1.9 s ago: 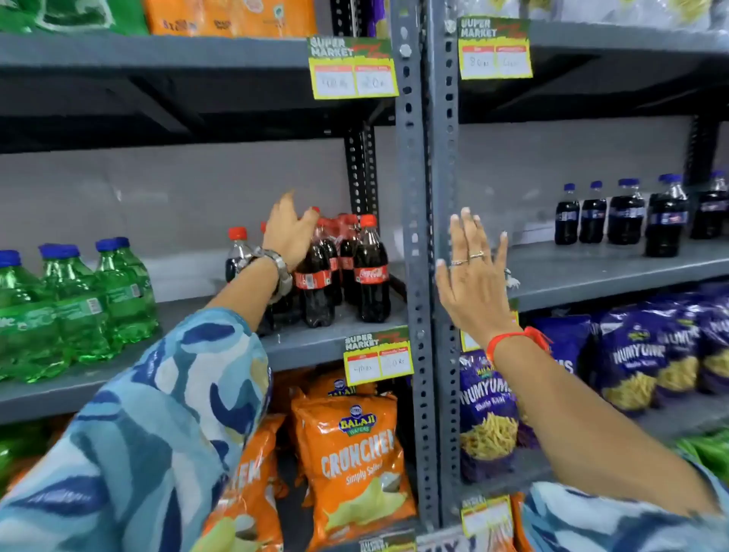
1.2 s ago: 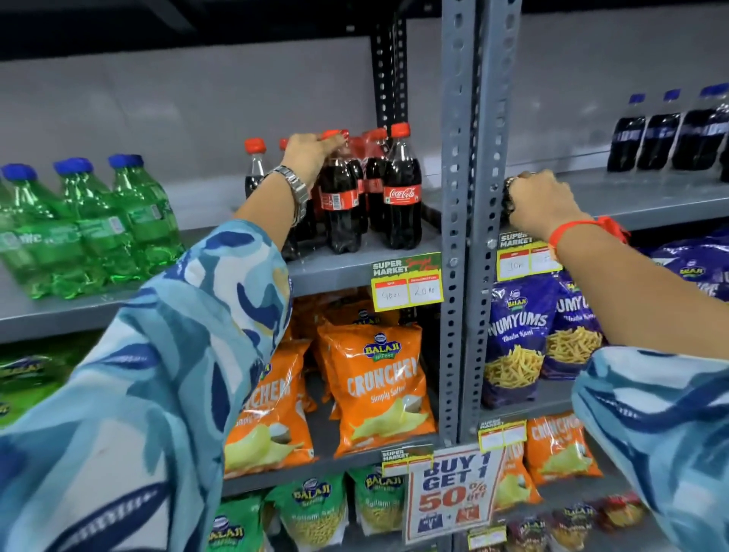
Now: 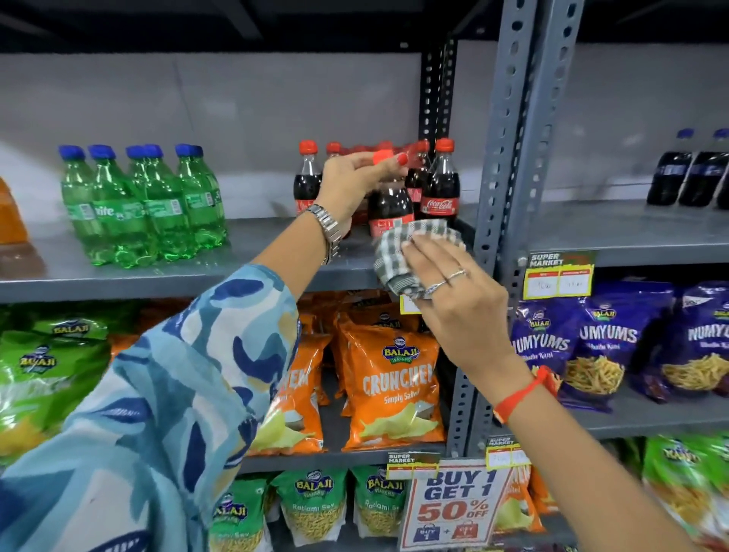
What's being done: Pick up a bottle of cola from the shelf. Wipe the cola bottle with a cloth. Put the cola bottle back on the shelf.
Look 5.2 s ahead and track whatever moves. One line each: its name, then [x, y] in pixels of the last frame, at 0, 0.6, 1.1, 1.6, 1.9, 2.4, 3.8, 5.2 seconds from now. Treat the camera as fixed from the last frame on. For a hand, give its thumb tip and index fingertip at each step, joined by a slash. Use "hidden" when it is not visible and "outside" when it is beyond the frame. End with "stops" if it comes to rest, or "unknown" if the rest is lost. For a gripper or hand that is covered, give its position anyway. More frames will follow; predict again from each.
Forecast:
Coca-Cola bottle with red cap: [390, 212] [361, 249] [362, 250] [371, 245] [367, 248] [365, 247] [364, 247] [379, 199]
green and white checked cloth: [412, 257] [361, 347] [342, 349] [427, 295] [401, 354] [364, 298] [347, 387] [378, 245]
left hand: [405, 165]/[403, 166] [373, 193]/[367, 187] [368, 187]/[370, 188] [366, 168]/[389, 177] [360, 171]/[383, 179] [358, 181]/[381, 191] [356, 176]/[374, 180] [405, 120]/[372, 97]
right hand: [417, 280]/[412, 242] [370, 363]/[361, 330] [345, 367]/[341, 324] [422, 302]/[439, 259] [404, 347]/[393, 324] [376, 320]/[355, 283] [365, 391]/[340, 365] [387, 270]/[376, 237]

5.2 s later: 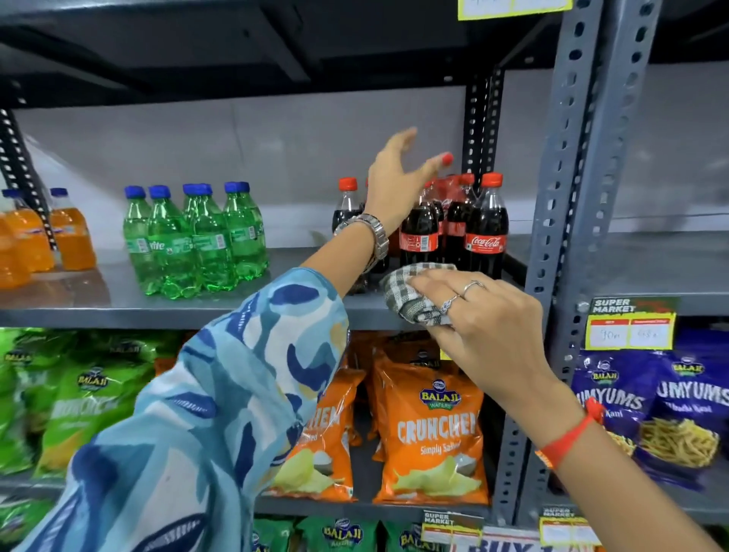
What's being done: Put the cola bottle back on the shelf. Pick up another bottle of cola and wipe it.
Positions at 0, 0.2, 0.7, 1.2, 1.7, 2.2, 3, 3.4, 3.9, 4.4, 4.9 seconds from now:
Coca-Cola bottle with red cap: [346, 217] [346, 217] [348, 241] [334, 283] [324, 341] [341, 358] [363, 369] [376, 361] [379, 355] [348, 274] [360, 216]
green and white checked cloth: [417, 293] [418, 285] [415, 290] [374, 309] [339, 412] [342, 458] [376, 470] [381, 405] [392, 378] [372, 352] [381, 322]
left hand: [448, 157]/[414, 134] [370, 125]/[353, 111] [361, 186]/[366, 201] [364, 210]/[369, 215] [352, 256]/[355, 255] [368, 267]/[372, 266] [384, 264]/[393, 264] [400, 260]/[408, 262] [402, 267]/[399, 264] [370, 203]/[363, 199] [379, 172]/[375, 167]
right hand: [427, 316]/[415, 280] [424, 311]/[416, 272] [426, 317]/[419, 275] [387, 326]/[378, 291] [347, 451]/[331, 421] [369, 487]/[335, 450] [399, 499]/[363, 449] [406, 436]/[368, 392] [410, 413]/[372, 391] [395, 385]/[356, 346] [397, 370]/[366, 326]

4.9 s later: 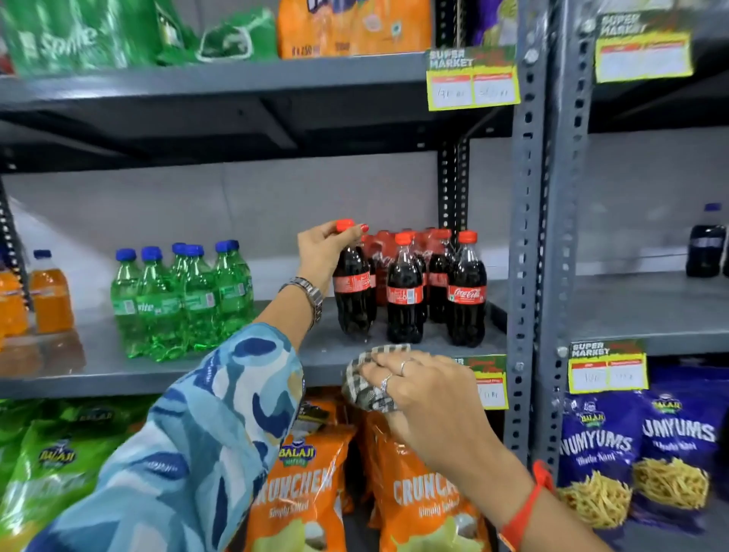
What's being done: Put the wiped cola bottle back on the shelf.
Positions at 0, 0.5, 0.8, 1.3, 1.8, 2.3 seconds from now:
Coca-Cola bottle with red cap: [352, 280] [363, 287] [355, 290] [352, 293] [369, 307] [369, 307]
green and white checked cloth: [374, 378] [384, 373] [377, 375] [374, 378] [385, 365] [521, 328]
left hand: [364, 233]/[360, 228] [373, 245]/[364, 238] [366, 248]/[360, 239] [365, 250]/[355, 242] [347, 215]/[331, 202] [407, 233]/[372, 185]
right hand: [392, 427]/[359, 383] [396, 425]/[365, 377] [390, 425]/[361, 380] [384, 427]/[356, 380] [399, 416]/[372, 369] [547, 356]/[508, 320]

